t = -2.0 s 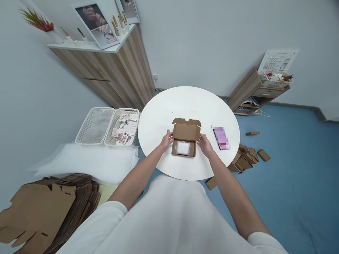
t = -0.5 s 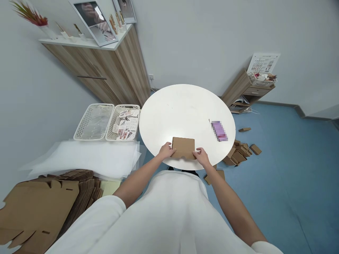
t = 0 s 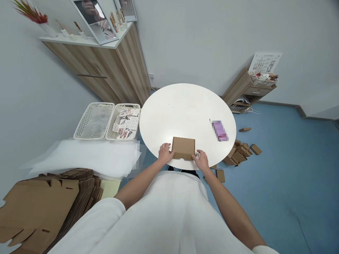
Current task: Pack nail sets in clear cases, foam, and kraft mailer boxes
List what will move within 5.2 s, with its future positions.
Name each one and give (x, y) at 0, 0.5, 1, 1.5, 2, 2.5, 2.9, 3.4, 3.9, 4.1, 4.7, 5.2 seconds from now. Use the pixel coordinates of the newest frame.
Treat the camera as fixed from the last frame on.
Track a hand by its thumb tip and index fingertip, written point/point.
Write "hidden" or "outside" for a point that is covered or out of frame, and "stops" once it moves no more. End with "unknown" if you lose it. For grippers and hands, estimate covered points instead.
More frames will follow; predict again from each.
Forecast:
kraft mailer box: (183, 148) (183, 148) (184, 144) (184, 143) (183, 143) (183, 143) (182, 143) (184, 144) (186, 148) (187, 148) (217, 160) (272, 153)
left hand: (174, 152)/(171, 145) (173, 161)/(174, 148) (175, 141)/(174, 145) (173, 140)/(175, 139) (173, 140)/(175, 137) (173, 136)/(175, 138) (173, 141)/(173, 138) (176, 150)/(176, 144) (180, 150)/(175, 144) (180, 152)/(176, 144) (213, 155)/(205, 151) (265, 157)/(256, 146)
right hand: (193, 156)/(197, 151) (192, 162)/(193, 150) (196, 142)/(194, 143) (195, 138)/(195, 144) (194, 139)/(192, 141) (195, 138)/(193, 139) (194, 143)/(194, 140) (194, 150)/(195, 146) (198, 151)/(202, 148) (197, 152)/(199, 147) (227, 160)/(226, 158) (276, 166)/(283, 165)

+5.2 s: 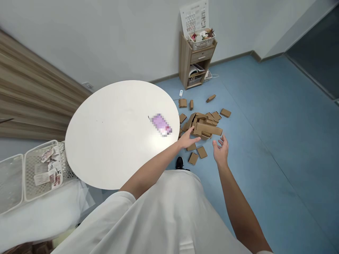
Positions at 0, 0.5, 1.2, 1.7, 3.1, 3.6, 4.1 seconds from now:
press-on nail set card: hidden hidden hidden hidden (44, 183) (46, 183) (31, 179)
left hand: (199, 140)/(194, 129) (160, 158)/(158, 154) (112, 188)/(113, 182) (83, 207)/(87, 200) (35, 186)/(38, 182) (30, 186)/(38, 179) (29, 185)/(34, 181)
right hand: (214, 142)/(222, 136) (187, 151)/(190, 143) (133, 170)/(136, 165) (91, 197)/(95, 191) (51, 180)/(51, 176) (52, 177)/(54, 174) (29, 181)/(37, 177)

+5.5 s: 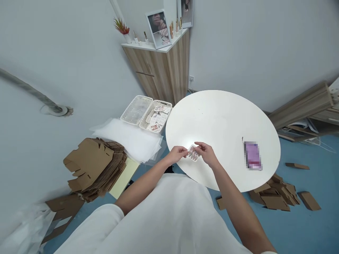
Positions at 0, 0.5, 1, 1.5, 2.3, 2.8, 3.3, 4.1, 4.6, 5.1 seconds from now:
press-on nail set card: (194, 153) (188, 149) (184, 145) (175, 134) (173, 130) stops
left hand: (190, 152)/(189, 154) (183, 149)/(183, 151) (181, 151)/(180, 144) (173, 139)/(172, 133) (172, 136)/(171, 129) (172, 136)/(171, 129) unknown
right hand: (196, 148)/(194, 143) (192, 151)/(193, 148) (189, 146)/(190, 145) (178, 137)/(180, 135) (175, 134)/(179, 131) (174, 136)/(179, 130) (175, 141)/(178, 134) (139, 124)/(140, 122) (131, 120)/(136, 116) (134, 119)/(139, 114)

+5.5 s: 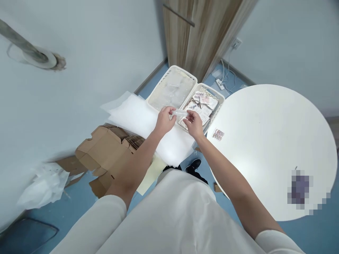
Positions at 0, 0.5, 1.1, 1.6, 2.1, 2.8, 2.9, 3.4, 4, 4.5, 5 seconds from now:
clear hinged plastic case: (180, 114) (245, 172) (268, 188) (263, 189) (262, 186) (270, 193) (272, 195) (272, 195) (269, 191) (258, 182) (249, 175)
left hand: (175, 116)/(176, 110) (252, 175)/(248, 170) (270, 199)/(261, 194) (267, 192)/(262, 185) (262, 189)/(255, 182) (272, 209)/(277, 189) (273, 210)/(279, 190) (276, 213)/(279, 189) (265, 200)/(267, 185) (256, 194)/(256, 181) (244, 183)/(246, 175)
right hand: (184, 120)/(187, 111) (265, 184)/(257, 174) (284, 211)/(281, 202) (282, 202)/(278, 194) (279, 203)/(276, 197) (284, 217)/(286, 202) (282, 219)/(286, 202) (283, 216)/(286, 203) (290, 211)/(286, 199) (279, 193)/(271, 181) (261, 192)/(260, 181)

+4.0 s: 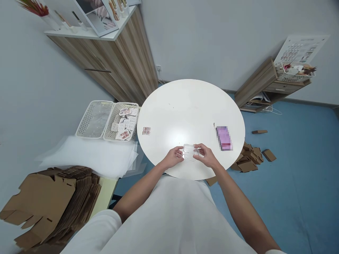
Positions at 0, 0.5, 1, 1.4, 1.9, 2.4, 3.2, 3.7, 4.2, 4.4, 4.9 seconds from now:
press-on nail set card: (146, 131) (146, 131) (146, 131) (146, 131) (146, 131) (146, 132) (151, 133) (178, 150) (189, 151) stops
left hand: (184, 159)/(185, 148) (184, 159)/(183, 150) (183, 158)/(183, 151) (184, 158)/(185, 151) (181, 158)/(180, 149) (146, 137)/(144, 128) (147, 137)/(147, 128) (174, 154)/(176, 143) (185, 156)/(187, 146) (185, 156)/(187, 146) (184, 156)/(185, 153)
right hand: (194, 155)/(195, 149) (195, 148)/(194, 143) (194, 156)/(194, 149) (194, 155)/(194, 148) (195, 154)/(198, 147) (158, 139)/(159, 131) (154, 137)/(154, 128) (181, 155)/(183, 144) (192, 157)/(193, 147) stops

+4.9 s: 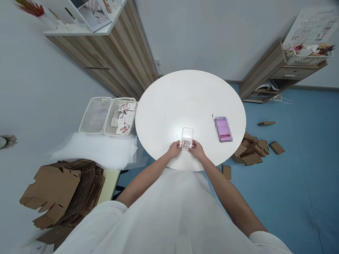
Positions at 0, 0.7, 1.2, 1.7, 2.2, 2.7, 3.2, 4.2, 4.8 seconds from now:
press-on nail set card: (186, 144) (187, 150) (188, 149) (186, 147) (173, 142) (147, 129) (142, 123) stops
clear hinged plastic case: (186, 140) (188, 145) (188, 148) (186, 146) (173, 142) (147, 128) (142, 123) stops
left hand: (181, 149)/(182, 146) (183, 152)/(184, 148) (183, 151)/(184, 145) (181, 150)/(179, 144) (169, 146)/(168, 143) (145, 133)/(144, 130) (143, 129)/(139, 124) (139, 153)/(139, 150) (116, 169)/(115, 164)
right hand: (189, 149)/(191, 140) (194, 141)/(194, 138) (195, 147)/(195, 142) (192, 149)/(193, 143) (176, 144)/(180, 139) (150, 131)/(154, 127) (143, 125)/(149, 120) (147, 140)/(149, 136) (121, 155)/(122, 153)

